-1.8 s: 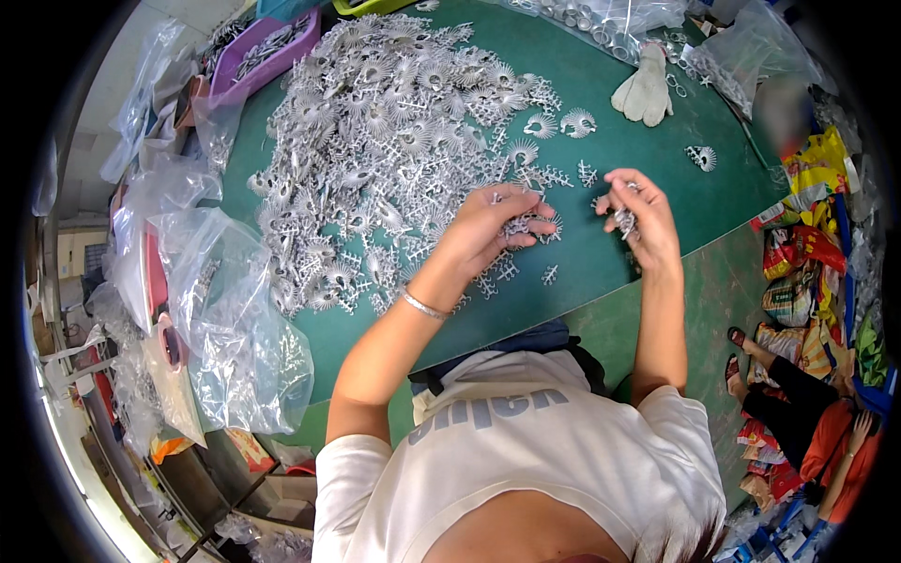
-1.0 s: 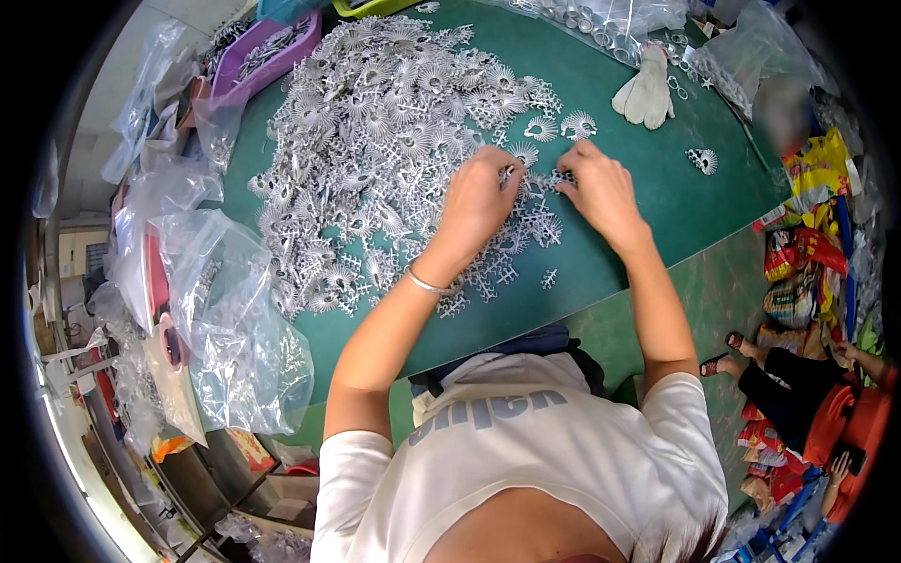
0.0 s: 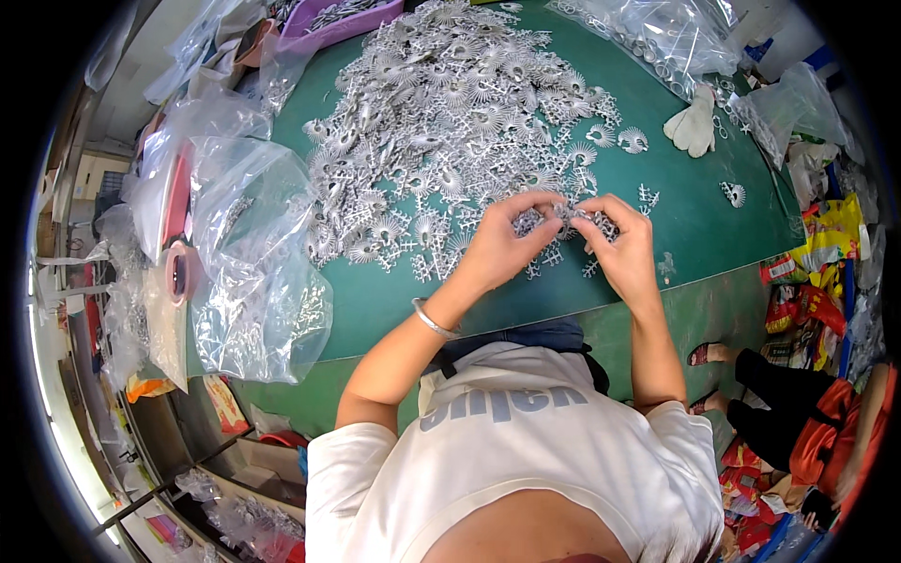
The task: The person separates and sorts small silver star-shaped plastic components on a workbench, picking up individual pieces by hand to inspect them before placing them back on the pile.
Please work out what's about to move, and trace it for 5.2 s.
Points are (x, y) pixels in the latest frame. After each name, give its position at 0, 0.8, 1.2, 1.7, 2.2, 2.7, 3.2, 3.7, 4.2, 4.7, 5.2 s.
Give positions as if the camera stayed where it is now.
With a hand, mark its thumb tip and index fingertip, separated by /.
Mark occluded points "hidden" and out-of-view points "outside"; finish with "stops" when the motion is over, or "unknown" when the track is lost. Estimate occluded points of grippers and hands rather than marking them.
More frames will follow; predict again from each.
bunch of silver branched plastic pieces: (529, 221) (453, 260) (415, 284) (390, 267) (412, 254) (440, 237) (454, 230) (468, 224) (455, 241) (474, 262) (471, 245)
small bunch of silver branched plastic pieces: (598, 224) (543, 255) (502, 278) (510, 242) hidden hidden hidden hidden hidden (544, 247) (535, 253)
left hand: (554, 215)/(557, 202) (474, 233)/(490, 233) (422, 248)/(438, 260) (411, 260)/(411, 262) (440, 236)/(436, 226) (468, 229)/(475, 227) (462, 232)/(457, 221) (490, 215)/(493, 207) (476, 223)/(476, 222) (474, 223)/(490, 212) (490, 229)/(483, 222)
right hand: (574, 221)/(577, 210) (520, 224)/(508, 228) (474, 245)/(462, 240) (491, 249)/(486, 230) (505, 200)/(505, 194) (509, 227)/(504, 216) (523, 157)/(530, 154) (523, 205)/(519, 195) (522, 214)/(519, 202) (526, 205)/(522, 198) (512, 232)/(510, 222)

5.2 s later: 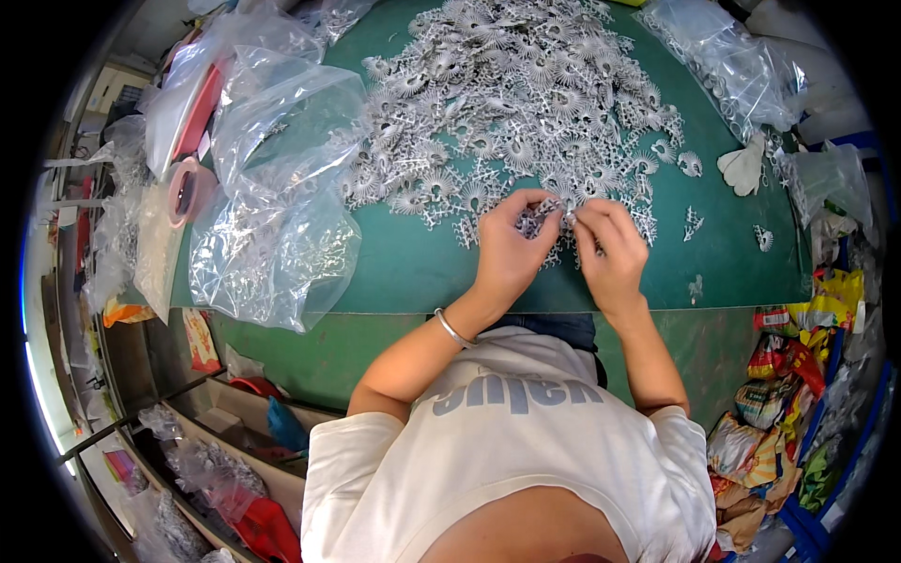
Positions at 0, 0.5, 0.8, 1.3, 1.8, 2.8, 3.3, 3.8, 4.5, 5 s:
bunch of silver branched plastic pieces: (532, 221) (552, 224) (552, 224) (531, 221) (526, 226) (527, 227) (518, 244) (529, 246) (516, 267) (513, 270)
small bunch of silver branched plastic pieces: (597, 245) (602, 258) (594, 234) (592, 241) (595, 261) (611, 236) (591, 255) (611, 269) hidden hidden
left hand: (555, 211)/(550, 202) (557, 217)/(562, 202) (553, 220)/(559, 203) (557, 224)/(559, 207) (557, 228)/(551, 223) (555, 226)/(551, 216) (542, 245)/(558, 208) (532, 255)/(556, 211) (531, 266)/(552, 242) (522, 268)/(550, 250)
right hand: (577, 219)/(580, 209) (582, 223)/(570, 202) (562, 236)/(573, 201) (547, 250)/(575, 210) (582, 217)/(575, 213) (582, 208)/(590, 208) (580, 212)/(576, 224) (576, 246)/(586, 223) (560, 279)/(551, 247) (560, 290)/(546, 253)

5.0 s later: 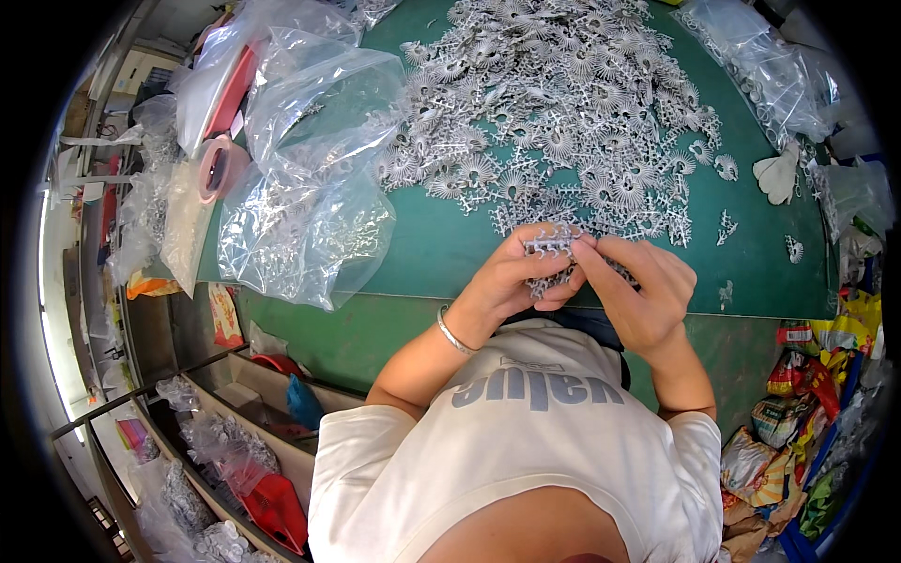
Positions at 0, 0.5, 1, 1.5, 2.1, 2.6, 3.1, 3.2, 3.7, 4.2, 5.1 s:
bunch of silver branched plastic pieces: (549, 259) (549, 264) (487, 189) hidden hidden hidden hidden hidden hidden hidden hidden
handful of silver branched plastic pieces: hidden hidden hidden hidden hidden hidden (586, 208) (587, 209) (559, 233) (560, 236) (560, 253)
left hand: (558, 258)/(586, 242) (553, 215)/(581, 219) (465, 187)/(487, 168) (265, 125)/(275, 104) (519, 238)/(517, 204) (492, 221)/(491, 189) (529, 236)/(528, 201) (531, 231)/(526, 199) (537, 241)/(539, 232) (532, 240)/(539, 239) (535, 252)/(539, 251)
right hand: (594, 282)/(583, 244) (576, 252)/(571, 241) (467, 192)/(471, 162) (535, 151)/(531, 132) (552, 204)/(560, 189) (568, 216)/(568, 194) (582, 208)/(585, 203) (584, 210)/(586, 206) (581, 224)/(585, 223) (578, 219)/(576, 218) (582, 247)/(581, 235)

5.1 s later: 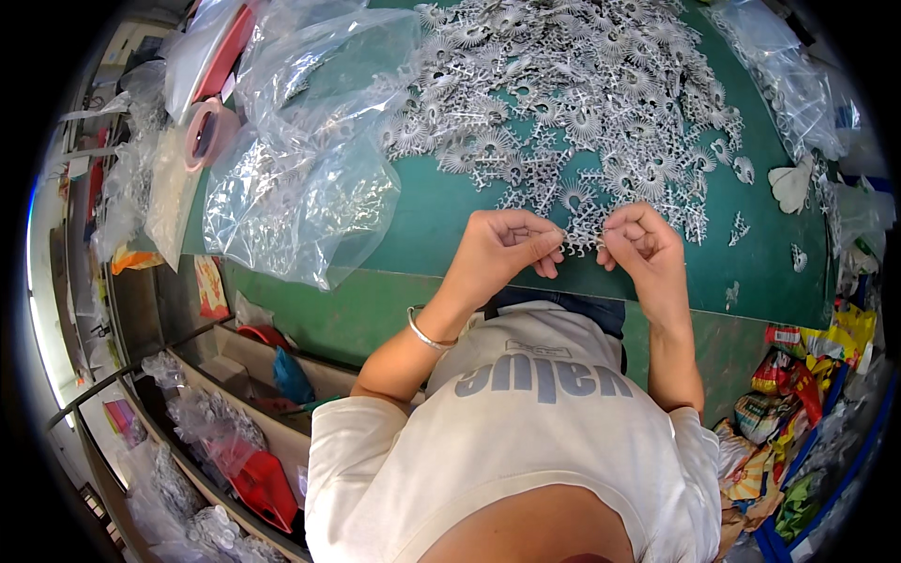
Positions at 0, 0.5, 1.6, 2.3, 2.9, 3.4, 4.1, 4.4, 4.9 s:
handful of silver branched plastic pieces: (581, 242) (580, 250) (587, 261) (646, 199) (610, 187) (594, 184) (587, 200) (584, 207) (578, 219)
left hand: (555, 238)/(558, 237) (551, 241)/(558, 248) (557, 264)/(566, 253) (538, 181)/(531, 151) (505, 168)/(499, 150) (472, 182)/(478, 161) (471, 205)/(470, 182) (503, 227)/(497, 209) (499, 233)/(496, 223)
right hand: (606, 238)/(605, 225) (603, 243)/(611, 237) (607, 267)/(604, 260) (638, 213)/(625, 179) (576, 192)/(574, 168) (569, 185)/(573, 171) (519, 215)/(530, 196) (536, 221)/(545, 206) (552, 216)/(552, 209)

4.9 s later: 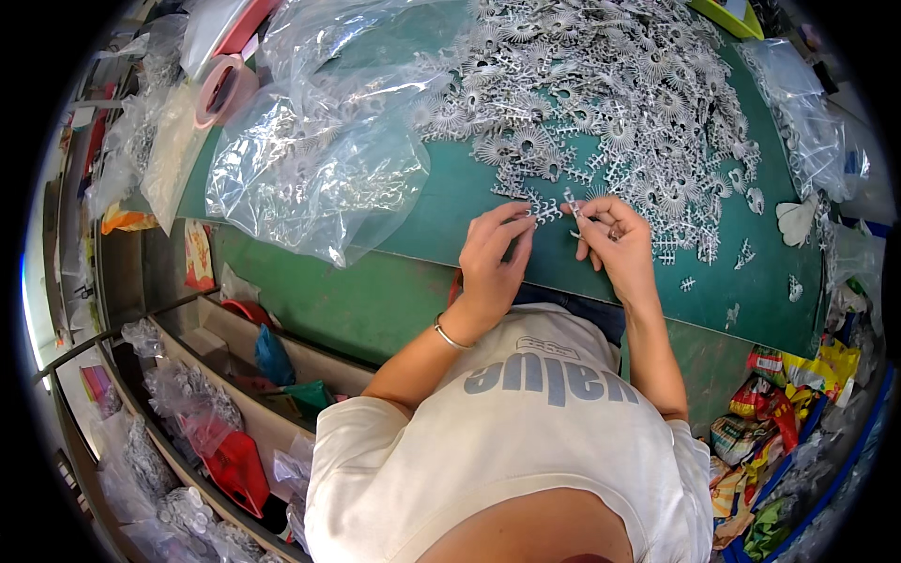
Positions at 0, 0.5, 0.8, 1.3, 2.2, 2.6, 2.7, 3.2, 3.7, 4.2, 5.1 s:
handful of silver branched plastic pieces: (605, 225) (577, 248) (613, 246) (587, 225) (615, 240) (605, 268) (604, 261) (621, 243) (612, 255) (618, 242) (618, 220)
tangled cluster of silver plastic pieces: (512, 190) (512, 190) (512, 190) (536, 219) (553, 222) (548, 219) (549, 213) (561, 215) (555, 229) (560, 224) (541, 211)
left hand: (526, 229)/(527, 219) (553, 259)/(558, 246) (507, 215)/(505, 193) (515, 231)/(521, 223) (528, 231)/(539, 225) (545, 238)/(540, 202) (540, 234)/(536, 204) (545, 230)/(545, 211) (554, 239)/(554, 222) (545, 228)/(550, 207) (523, 224)/(526, 204)
right hand: (580, 219)/(581, 213) (568, 240)/(569, 224) (619, 211)/(611, 226) (554, 219)/(546, 206) (572, 227)/(573, 211) (570, 236)/(577, 222) (572, 233)/(580, 218) (581, 226)/(581, 211) (577, 233)/(579, 224) (575, 235)/(576, 209) (582, 210)/(579, 185)

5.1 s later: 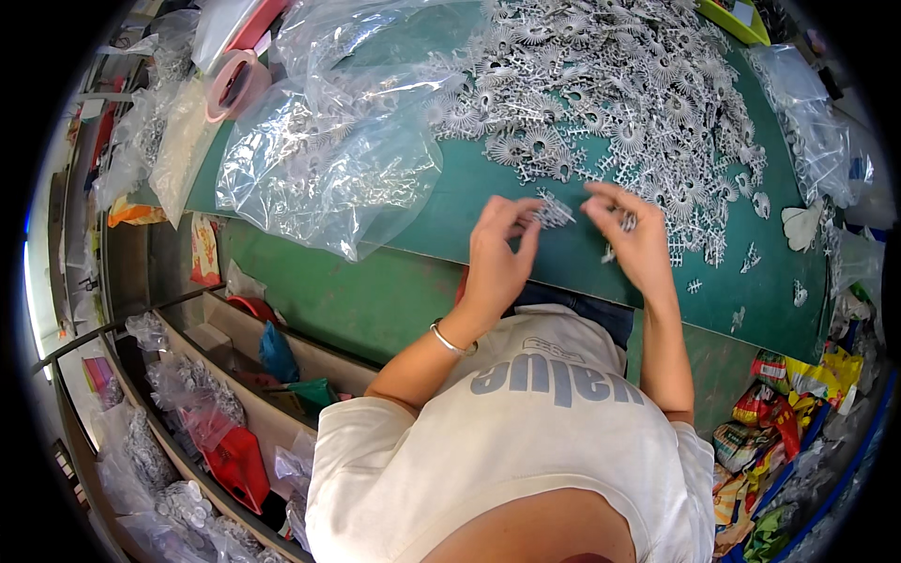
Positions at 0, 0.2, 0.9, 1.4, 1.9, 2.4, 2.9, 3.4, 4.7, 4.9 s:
handful of silver branched plastic pieces: (626, 221) (628, 218) (634, 206) (626, 222) (613, 191) (629, 210) (557, 218) (523, 204) (551, 194) (554, 205)
tangled cluster of silver plastic pieces: (552, 211) (527, 187) hidden hidden hidden hidden hidden hidden hidden hidden
left hand: (534, 224)/(536, 204) (514, 204)/(513, 185) (543, 169)/(538, 147) (519, 155)/(533, 141) (535, 165)/(549, 151) (530, 164)/(547, 153) (535, 183)/(560, 175) (511, 176)/(529, 170) (580, 195)/(582, 181) (560, 176)/(574, 174)
right hand: (592, 211)/(588, 186) (588, 164)/(582, 148) (600, 193)/(595, 188) (600, 196)/(592, 182) (584, 181)/(585, 169) (623, 164)/(618, 183) (550, 198)/(555, 184) (548, 123)/(550, 111) (612, 168)/(598, 170) (622, 173)/(607, 169)

